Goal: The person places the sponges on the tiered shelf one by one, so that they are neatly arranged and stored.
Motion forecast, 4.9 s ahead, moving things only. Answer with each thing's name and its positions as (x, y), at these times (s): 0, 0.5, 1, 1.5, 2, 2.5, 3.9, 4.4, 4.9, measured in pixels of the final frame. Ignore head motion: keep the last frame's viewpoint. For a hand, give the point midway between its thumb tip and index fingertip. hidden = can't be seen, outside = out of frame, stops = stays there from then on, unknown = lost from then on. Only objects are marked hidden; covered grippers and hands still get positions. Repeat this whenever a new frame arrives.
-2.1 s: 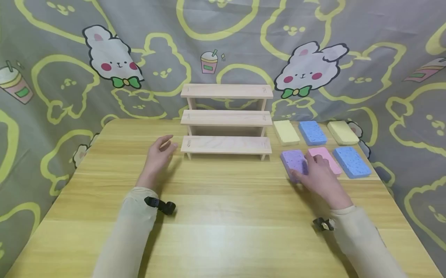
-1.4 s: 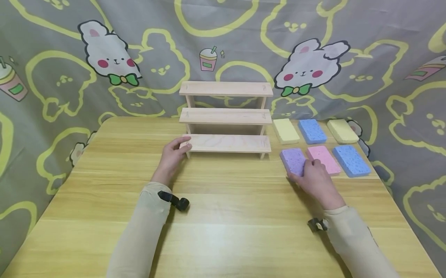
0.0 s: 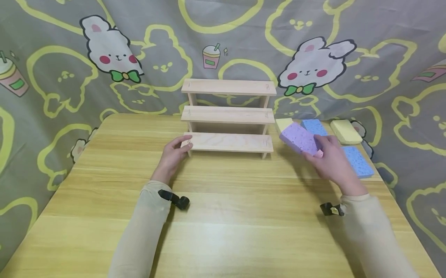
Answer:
purple sponge: (299, 139) (294, 133) (285, 116) (274, 106) (259, 90) (241, 82) (212, 81) stops
right hand: (312, 145) (308, 137) (297, 119) (286, 106) (271, 91) (253, 81) (222, 77) (239, 73) (260, 87)

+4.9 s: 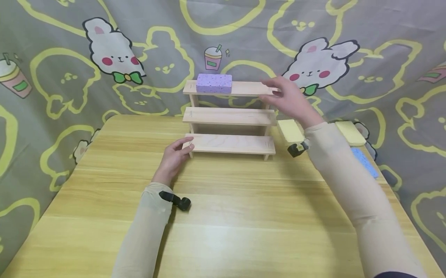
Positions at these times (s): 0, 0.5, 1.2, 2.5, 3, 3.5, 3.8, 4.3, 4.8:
pink sponge: (326, 163) (326, 163) (326, 163) (326, 163) (326, 163) (326, 163) (327, 158) (317, 156) (310, 148)
right hand: (262, 88) (287, 105) (311, 128) (335, 165) (333, 170) (336, 167) (337, 164) (327, 162) (323, 153)

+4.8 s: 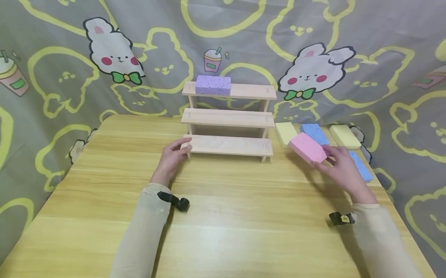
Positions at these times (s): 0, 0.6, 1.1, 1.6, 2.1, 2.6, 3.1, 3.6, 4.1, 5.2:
pink sponge: (308, 149) (305, 138) (297, 128) (290, 123) (280, 114) (269, 98) (264, 90) (258, 86) stops
right hand: (320, 155) (319, 145) (311, 133) (304, 128) (295, 116) (284, 101) (279, 92) (271, 85) (270, 82) (279, 87)

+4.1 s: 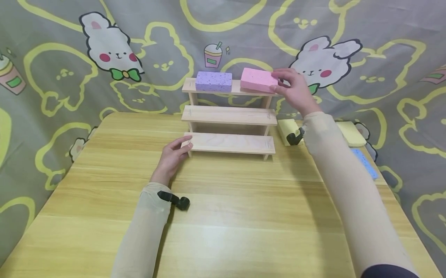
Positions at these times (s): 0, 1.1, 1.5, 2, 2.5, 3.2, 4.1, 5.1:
right hand: (272, 78) (282, 83) (292, 93) (308, 111) (322, 125) (351, 146) (370, 172) (371, 173)

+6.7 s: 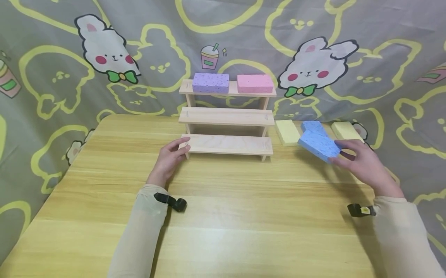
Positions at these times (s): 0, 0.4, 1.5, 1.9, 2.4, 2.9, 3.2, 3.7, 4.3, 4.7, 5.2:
blue sponge: (319, 145) (312, 141) (292, 128) (285, 127) (273, 122) (258, 117) (248, 115) (234, 114) (222, 114) (216, 113) (208, 112)
right hand: (335, 150) (329, 146) (309, 132) (301, 129) (288, 124) (272, 118) (262, 115) (248, 113) (235, 114) (228, 112) (220, 110)

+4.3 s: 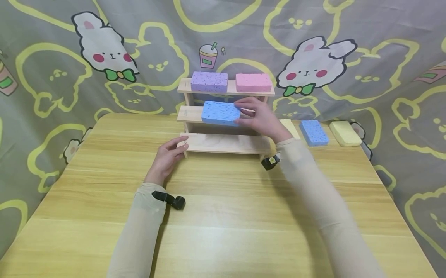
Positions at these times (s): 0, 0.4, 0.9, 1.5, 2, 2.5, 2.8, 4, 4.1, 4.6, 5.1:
blue sponge: (221, 114) (214, 112) (206, 111) stops
right hand: (234, 113) (227, 111) (218, 109) (237, 111) (261, 113) (284, 119) (291, 124) (326, 134) (326, 134) (326, 137) (321, 140)

